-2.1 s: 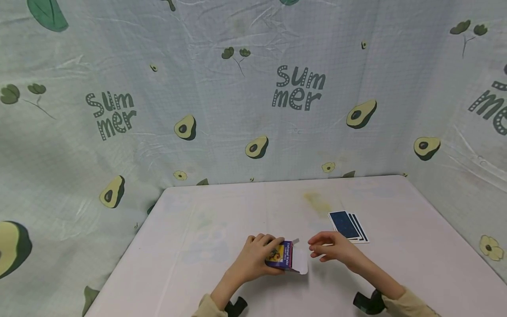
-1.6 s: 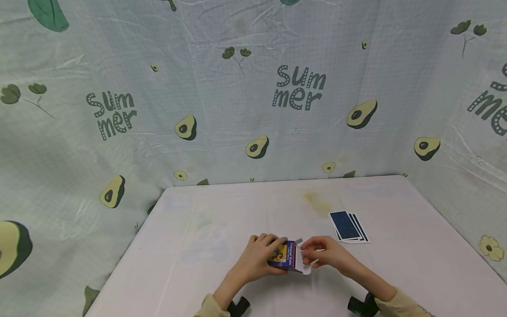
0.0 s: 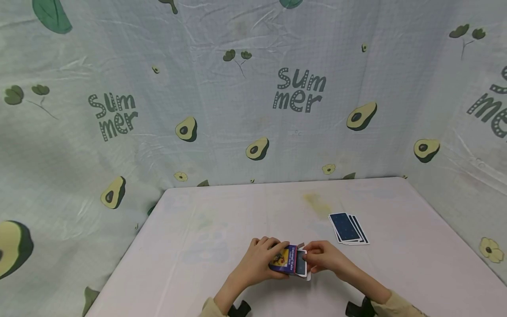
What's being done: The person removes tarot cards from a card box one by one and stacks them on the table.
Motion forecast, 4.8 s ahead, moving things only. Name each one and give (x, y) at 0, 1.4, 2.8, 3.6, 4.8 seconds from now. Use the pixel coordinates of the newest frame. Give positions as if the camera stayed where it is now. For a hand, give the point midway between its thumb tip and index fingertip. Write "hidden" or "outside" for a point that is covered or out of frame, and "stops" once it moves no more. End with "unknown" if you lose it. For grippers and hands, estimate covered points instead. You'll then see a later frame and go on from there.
purple tarot card box: (284, 259) (271, 260) (265, 259) stops
blue-backed tarot card: (301, 262) (320, 254) (348, 225) stops
left hand: (287, 260) (272, 261) (266, 260) stops
right hand: (298, 254) (332, 250) (354, 236) stops

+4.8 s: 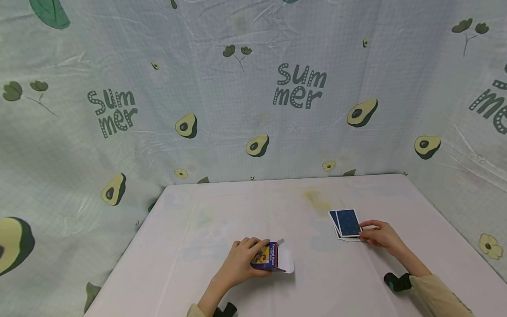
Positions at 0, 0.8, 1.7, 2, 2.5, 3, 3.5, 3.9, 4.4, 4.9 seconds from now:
purple tarot card box: (266, 256) (266, 256) (270, 253) (271, 251) (273, 250) (276, 251) (278, 251) (280, 250) (282, 250) (284, 252)
left hand: (268, 257) (268, 257) (272, 254) (272, 252) (275, 251) (278, 252) (280, 252) (282, 252) (285, 251) (286, 253)
right hand: (357, 231) (360, 233) (343, 232) (334, 234) (321, 237) (313, 239) (306, 241) (300, 246) (295, 246) (293, 248)

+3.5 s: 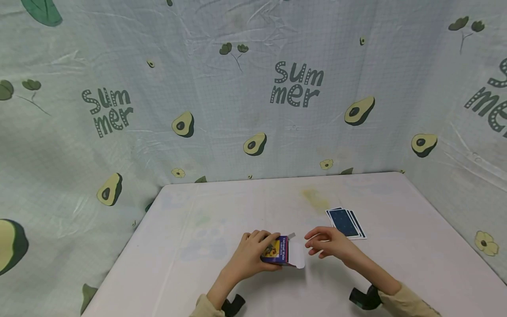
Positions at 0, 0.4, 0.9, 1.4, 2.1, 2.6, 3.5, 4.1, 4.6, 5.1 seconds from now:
blue-backed tarot card: hidden hidden hidden hidden (296, 255) (297, 256) (298, 256) (300, 256) (305, 255) (312, 251)
right hand: (304, 240) (297, 245) (292, 246) (291, 247) (292, 248) (296, 248) (298, 248) (306, 247) (314, 245) (325, 243)

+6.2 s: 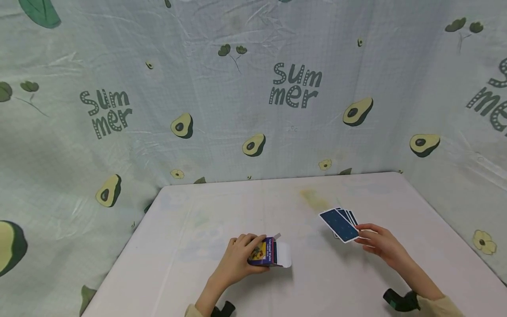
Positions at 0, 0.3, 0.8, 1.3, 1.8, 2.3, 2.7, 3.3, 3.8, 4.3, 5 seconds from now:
purple tarot card box: (262, 252) (262, 252) (262, 252) (262, 252) (263, 252) (263, 251) (263, 252) (263, 252) (266, 250) (271, 247) (276, 248)
blue-backed tarot card: (340, 225) (347, 219) (346, 217) (346, 219) (345, 220) stops
right hand: (352, 229) (353, 228) (354, 225) (355, 225) (353, 229) (352, 230) (352, 230) (357, 234) (343, 227) (312, 234) (292, 245)

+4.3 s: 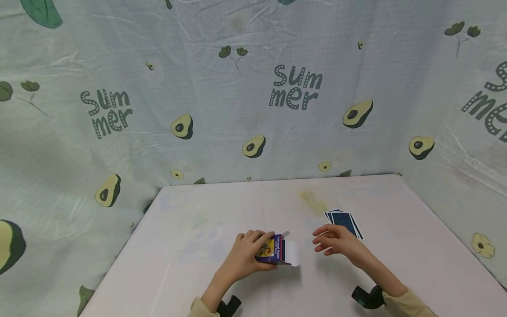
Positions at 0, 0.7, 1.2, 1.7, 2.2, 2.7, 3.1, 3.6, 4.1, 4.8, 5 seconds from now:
purple tarot card box: (271, 249) (276, 250) (277, 258) (278, 259) (276, 260) (278, 261) (275, 260) (274, 260) (273, 259) (270, 256) (267, 254)
blue-backed tarot card: hidden hidden hidden hidden (293, 264) (296, 265) (297, 265) (299, 265) (301, 264) (302, 260) (302, 258)
left hand: (272, 250) (279, 251) (279, 259) (281, 260) (279, 262) (280, 263) (278, 262) (277, 262) (275, 261) (273, 257) (269, 255)
right hand: (312, 236) (292, 248) (287, 253) (288, 256) (288, 257) (291, 256) (295, 255) (301, 252) (307, 252) (312, 248) (315, 248)

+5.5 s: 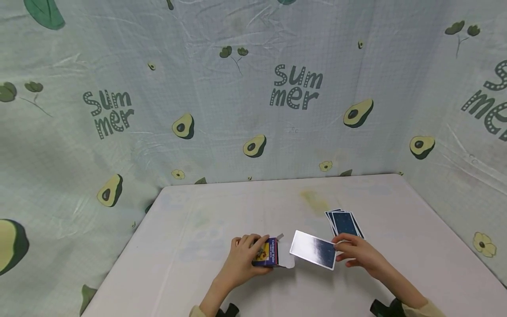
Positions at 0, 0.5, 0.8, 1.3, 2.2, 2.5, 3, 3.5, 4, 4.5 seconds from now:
blue-backed tarot card: (313, 250) (324, 242) (332, 236) (340, 229) (351, 222) (353, 222) (350, 221) (345, 222) stops
right hand: (329, 244) (340, 241) (347, 237) (354, 232) (362, 230) (362, 230) (359, 229) (355, 230) (359, 232) (359, 232)

